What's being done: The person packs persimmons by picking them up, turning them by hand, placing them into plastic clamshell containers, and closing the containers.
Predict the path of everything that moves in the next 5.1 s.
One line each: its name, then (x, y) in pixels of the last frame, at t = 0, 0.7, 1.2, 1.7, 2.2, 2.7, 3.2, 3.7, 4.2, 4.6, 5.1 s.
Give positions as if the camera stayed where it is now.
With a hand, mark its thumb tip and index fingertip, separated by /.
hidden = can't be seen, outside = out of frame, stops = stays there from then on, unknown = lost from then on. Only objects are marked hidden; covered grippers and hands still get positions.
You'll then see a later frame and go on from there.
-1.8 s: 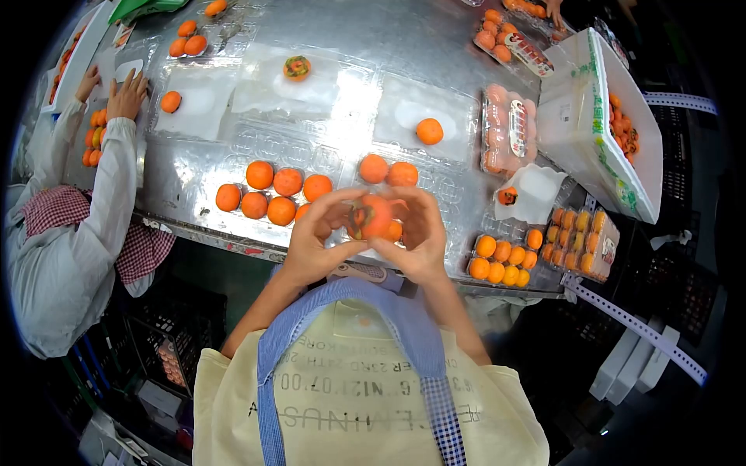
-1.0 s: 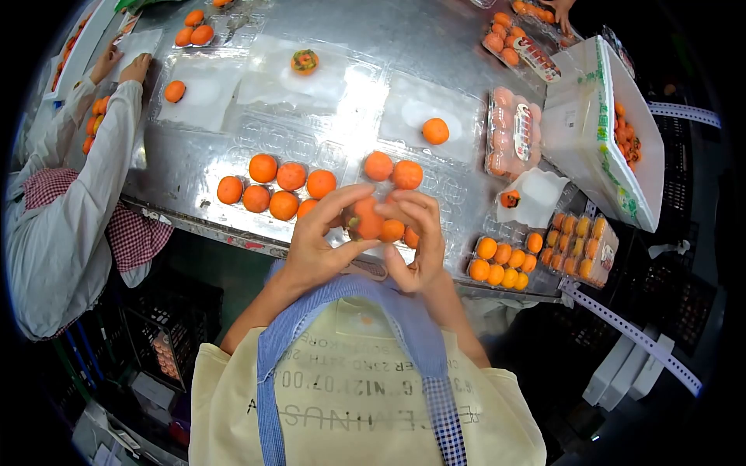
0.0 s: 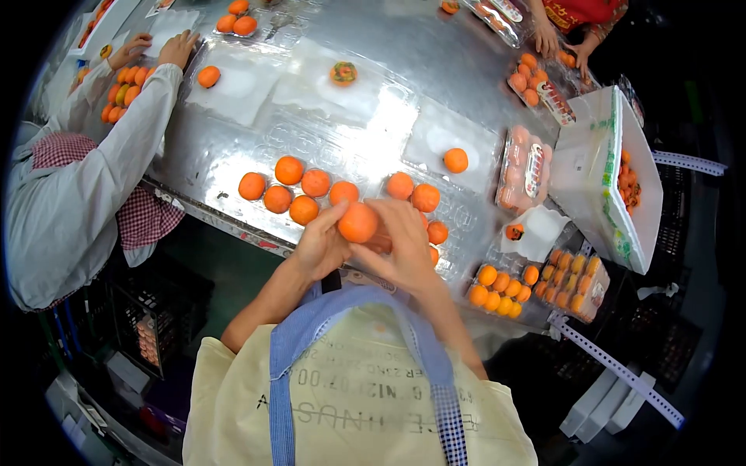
orange persimmon: (358, 223) (359, 220) (353, 222) (358, 219) (356, 222) (358, 223) (351, 217) (361, 166) (357, 170) (350, 159) (326, 155)
left hand: (339, 197)/(379, 208) (356, 225)/(363, 200) (352, 220)/(359, 201) (352, 219)/(361, 204) (351, 243)/(358, 202) (354, 243)/(360, 204) (352, 224)/(352, 206) (315, 203)/(314, 188) (318, 208)/(320, 197) stops
right hand: (358, 248)/(373, 203) (356, 240)/(365, 200) (352, 242)/(357, 203) (352, 238)/(363, 199) (368, 234)/(380, 205) (374, 230)/(381, 209) (354, 237)/(358, 201) (356, 179)/(372, 153) (351, 181)/(369, 158) (342, 172)/(362, 149) (322, 167)/(340, 146)

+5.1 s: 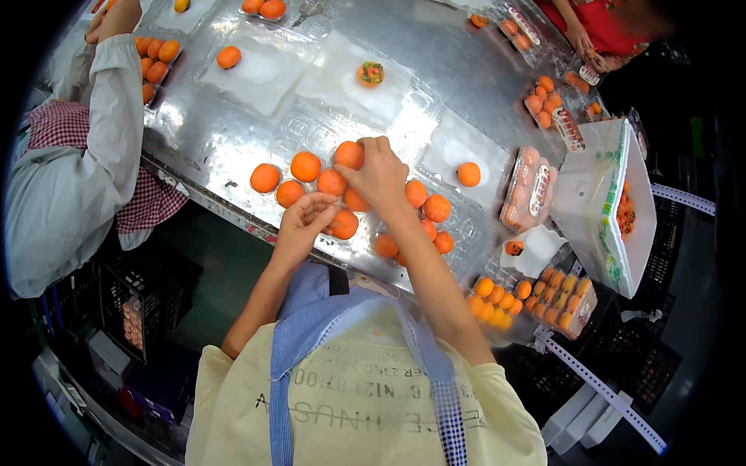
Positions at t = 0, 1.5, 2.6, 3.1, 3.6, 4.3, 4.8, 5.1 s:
orange persimmon: (436, 209) (442, 209) (523, 225) hidden hidden hidden hidden hidden
orange persimmon: (414, 193) (414, 193) (414, 193) (414, 193) (415, 193) (430, 224) (430, 228) (425, 228)
left hand: (332, 209)/(335, 200) (383, 227)/(383, 215) (412, 237)/(417, 199) (385, 216)/(390, 201) (389, 219)/(393, 205) (424, 230)/(429, 204) (426, 248)/(433, 210) (424, 248)/(432, 214)
right hand: (342, 167)/(362, 148) (441, 220)/(451, 200) (538, 235)/(523, 212) (493, 204)/(495, 190) (414, 209)/(427, 184) (431, 244)/(444, 205) (446, 239)/(447, 209) (439, 234)/(438, 210)

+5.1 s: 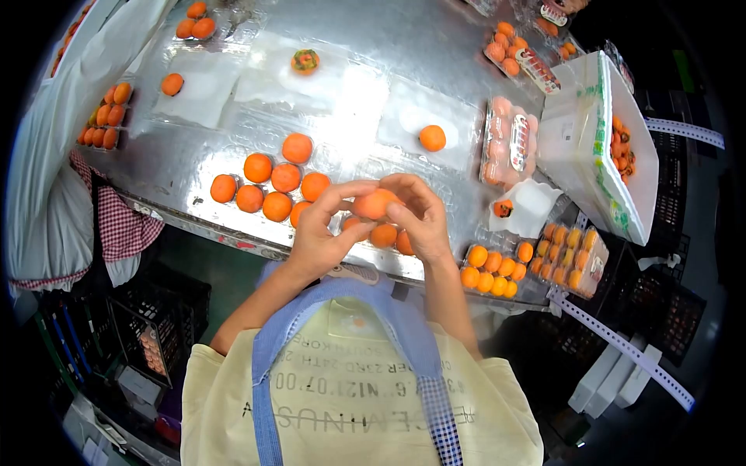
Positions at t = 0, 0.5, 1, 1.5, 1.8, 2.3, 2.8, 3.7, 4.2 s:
orange persimmon: (375, 204) (367, 204) (370, 211) (373, 218) (376, 214) (374, 215) (360, 214) (355, 216) (353, 215)
left hand: (373, 225)/(371, 187) (365, 225)/(372, 189) (374, 237)/(376, 193) (370, 242)/(373, 199) (372, 242)/(375, 197) (373, 247)/(376, 196) (368, 239)/(367, 189) (362, 233)/(363, 195) (359, 239)/(358, 192)
right hand: (386, 208)/(384, 182) (372, 208)/(369, 184) (366, 206)/(363, 189) (357, 229)/(360, 200) (360, 222)/(361, 199) (360, 220)/(362, 200) (374, 204)/(358, 190) (367, 211)/(353, 196) (388, 211)/(349, 202)

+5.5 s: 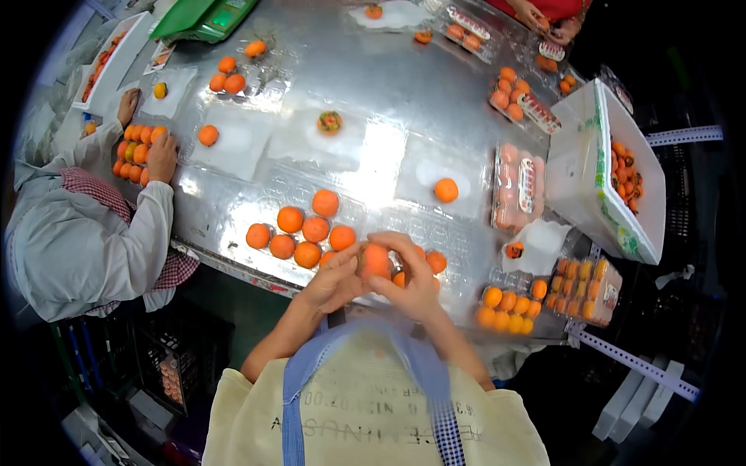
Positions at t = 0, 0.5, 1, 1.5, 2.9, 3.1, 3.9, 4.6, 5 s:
orange persimmon: (374, 262) (373, 258) (375, 262) (378, 263) (379, 272) (375, 267) (378, 260) (383, 249) (378, 241)
left hand: (351, 258)/(380, 243) (351, 258)/(379, 244) (353, 261)/(385, 245) (358, 263)/(383, 244) (381, 291)/(380, 256) (375, 282)/(372, 256) (367, 267)/(368, 237) (310, 240)/(307, 225) (266, 243)/(257, 233)
right hand: (369, 281)/(375, 240) (367, 279)/(371, 239) (367, 283)/(376, 242) (373, 281)/(379, 244) (390, 278)/(383, 238) (388, 273)/(382, 236) (370, 283)/(386, 240) (373, 265)/(386, 234) (366, 258)/(380, 226)

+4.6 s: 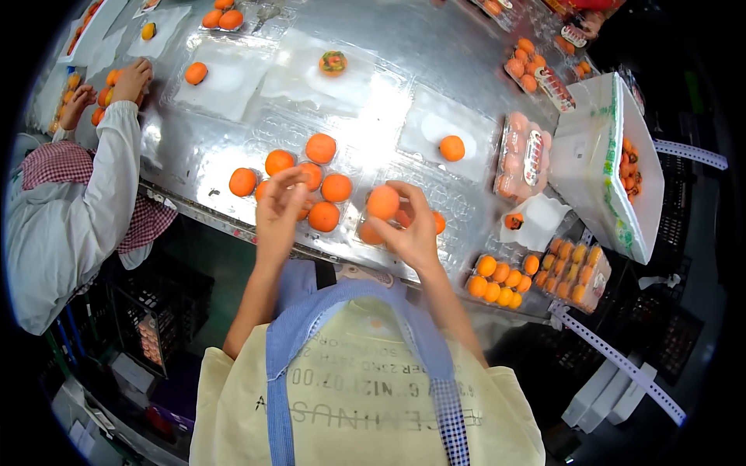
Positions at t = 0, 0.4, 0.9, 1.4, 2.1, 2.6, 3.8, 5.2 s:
orange persimmon: (382, 203) (378, 195) (306, 137) (292, 134) stops
orange persimmon: hidden hidden hidden hidden hidden (396, 245) (444, 263) (450, 280)
left hand: (303, 187)/(301, 170) (252, 189)/(243, 178) (223, 203)/(207, 197) (228, 200)/(220, 192) (230, 198)/(224, 192) (230, 198)/(225, 192) (325, 248)/(321, 242) (416, 294)/(425, 244)
right hand: (372, 221)/(389, 187) (365, 211)/(383, 177) (293, 151)/(305, 120) (281, 144)/(289, 117) (283, 146)/(288, 122) (340, 120)/(347, 102) (425, 267)/(437, 243) (425, 289)/(446, 251)

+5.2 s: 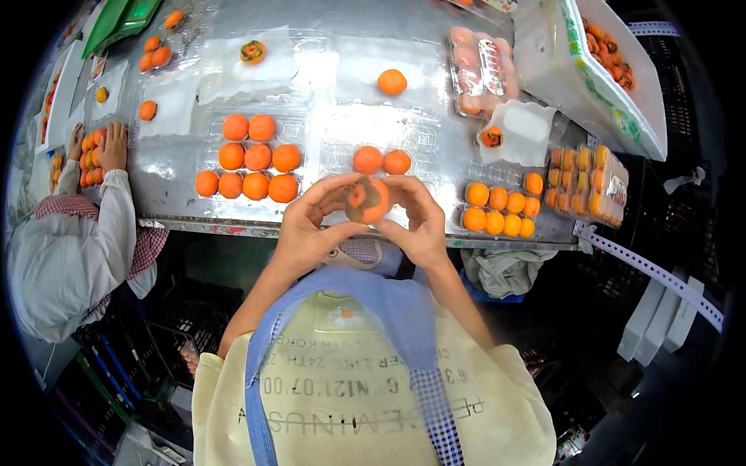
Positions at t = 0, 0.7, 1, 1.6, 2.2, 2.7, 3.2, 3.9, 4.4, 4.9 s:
orange persimmon: (367, 200) (353, 183) (355, 188) (391, 180) (647, 35) hidden hidden hidden hidden hidden
reddish-orange persimmon: (368, 160) (368, 160) (368, 160) (368, 160) (368, 160) (366, 160) (367, 159) (369, 180) (357, 181) (357, 183)
left hand: (362, 233)/(356, 176) (356, 211)/(350, 166) (352, 209)/(359, 176) (339, 199)/(335, 164) (331, 193)/(328, 171) (320, 192)/(320, 175) (323, 188)/(323, 172) (363, 212)/(351, 153) (347, 202)/(344, 160) (352, 206)/(343, 163)
right hand: (372, 225)/(383, 178) (370, 208)/(366, 166) (357, 216)/(361, 166) (424, 183)/(381, 172) (657, 71)/(627, 48) (372, 172)/(361, 143) (375, 171)/(363, 138) (393, 161)/(356, 167) (383, 173)/(373, 163) (367, 185)/(362, 162)

